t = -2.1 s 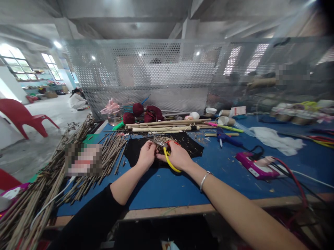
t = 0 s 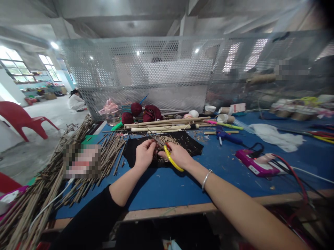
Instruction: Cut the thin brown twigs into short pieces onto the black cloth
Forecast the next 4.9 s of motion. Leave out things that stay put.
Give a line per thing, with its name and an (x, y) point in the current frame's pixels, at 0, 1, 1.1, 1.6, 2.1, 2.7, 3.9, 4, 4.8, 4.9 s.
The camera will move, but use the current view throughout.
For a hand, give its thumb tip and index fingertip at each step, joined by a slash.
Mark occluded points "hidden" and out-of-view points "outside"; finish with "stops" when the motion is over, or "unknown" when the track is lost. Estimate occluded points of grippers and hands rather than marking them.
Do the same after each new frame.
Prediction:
yellow and red handled scissors: (165, 148) (164, 150) (164, 150) (171, 146) (175, 144) (172, 150) (169, 152) (168, 153) stops
left hand: (156, 143)/(158, 142) (154, 144)/(156, 146) (154, 144)/(157, 146) (154, 144)/(153, 146) (114, 156)/(115, 154) (116, 165)/(113, 161) (108, 164)/(108, 169) (110, 166)/(109, 175) (114, 159)/(108, 157) (116, 159)/(110, 154)
right hand: (160, 154)/(167, 152) (158, 156)/(167, 152) (158, 155)/(167, 153) (164, 148)/(171, 150) (167, 147)/(172, 148) (164, 155)/(170, 153) (163, 158)/(168, 156) (162, 159)/(167, 157) stops

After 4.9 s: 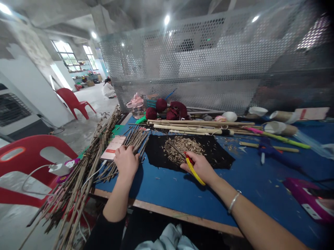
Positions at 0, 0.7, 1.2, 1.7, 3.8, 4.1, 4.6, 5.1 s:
yellow and red handled scissors: (187, 160) (187, 161) (186, 161) (185, 161) (185, 161) (185, 160) (203, 148) (195, 150)
thin brown twig: hidden hidden hidden hidden hidden (139, 130) (179, 156) (137, 152)
left hand: (138, 153)/(133, 147) (142, 150)/(139, 148) (146, 152)/(143, 154) (146, 150)/(138, 147) unknown
right hand: (181, 165)/(189, 164) (180, 166)/(188, 164) (179, 167)/(187, 165) (179, 167)/(188, 165) (180, 167)/(189, 165) (180, 165)/(189, 164) (194, 148)/(201, 153) (187, 154)/(195, 156)

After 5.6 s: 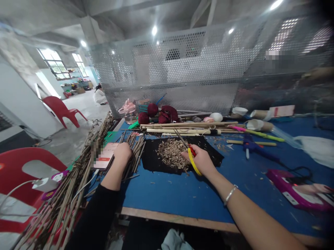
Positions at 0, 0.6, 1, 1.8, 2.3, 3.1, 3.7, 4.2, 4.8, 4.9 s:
yellow and red handled scissors: (189, 151) (190, 149) (189, 150) (188, 153) (185, 156) (185, 157) stops
thin brown twig: hidden (129, 137) (197, 182) (179, 181) (184, 182) (184, 182) (184, 184) (183, 180) stops
left hand: (130, 150)/(128, 150) (135, 138)/(134, 138) (200, 184)/(195, 177) (180, 155)/(179, 157) (184, 159)/(180, 162) (183, 159)/(179, 162) (182, 159)/(178, 161) (180, 156)/(178, 160) stops

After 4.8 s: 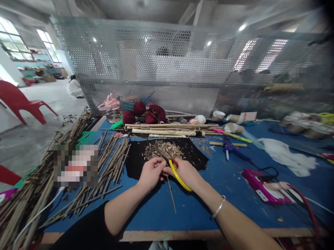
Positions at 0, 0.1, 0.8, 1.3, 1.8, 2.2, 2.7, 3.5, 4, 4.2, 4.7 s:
thin brown twig: (170, 187) (170, 188) (170, 184) (170, 184) (169, 184) (169, 183) (169, 181) (169, 181) (167, 178) stops

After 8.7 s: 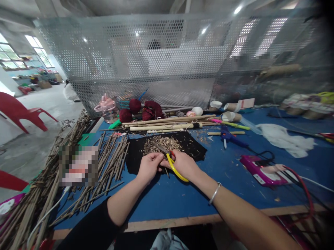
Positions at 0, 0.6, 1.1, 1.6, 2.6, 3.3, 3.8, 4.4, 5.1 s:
yellow and red handled scissors: (168, 156) (168, 156) (168, 155) (168, 156) (168, 156) (167, 155) (167, 145) (166, 150) (166, 151)
thin brown twig: (165, 167) (164, 165) (166, 165) (165, 165) (163, 160) (160, 157) (163, 148) (161, 153) (159, 153)
left hand: (165, 155)/(165, 158) (164, 153)/(162, 157) (166, 156)/(164, 157) (165, 156)/(163, 158) (164, 153)/(165, 158) (160, 151)/(162, 155) (163, 146)/(165, 146) (161, 151)/(164, 150) (159, 150)/(162, 147)
right hand: (163, 164)/(172, 159) (162, 165)/(172, 156) (162, 164)/(172, 155) (162, 163)/(173, 160) (162, 164)/(171, 156) (162, 162)/(170, 154) (161, 154)/(169, 145) (160, 159)/(169, 150) (161, 156)/(170, 152)

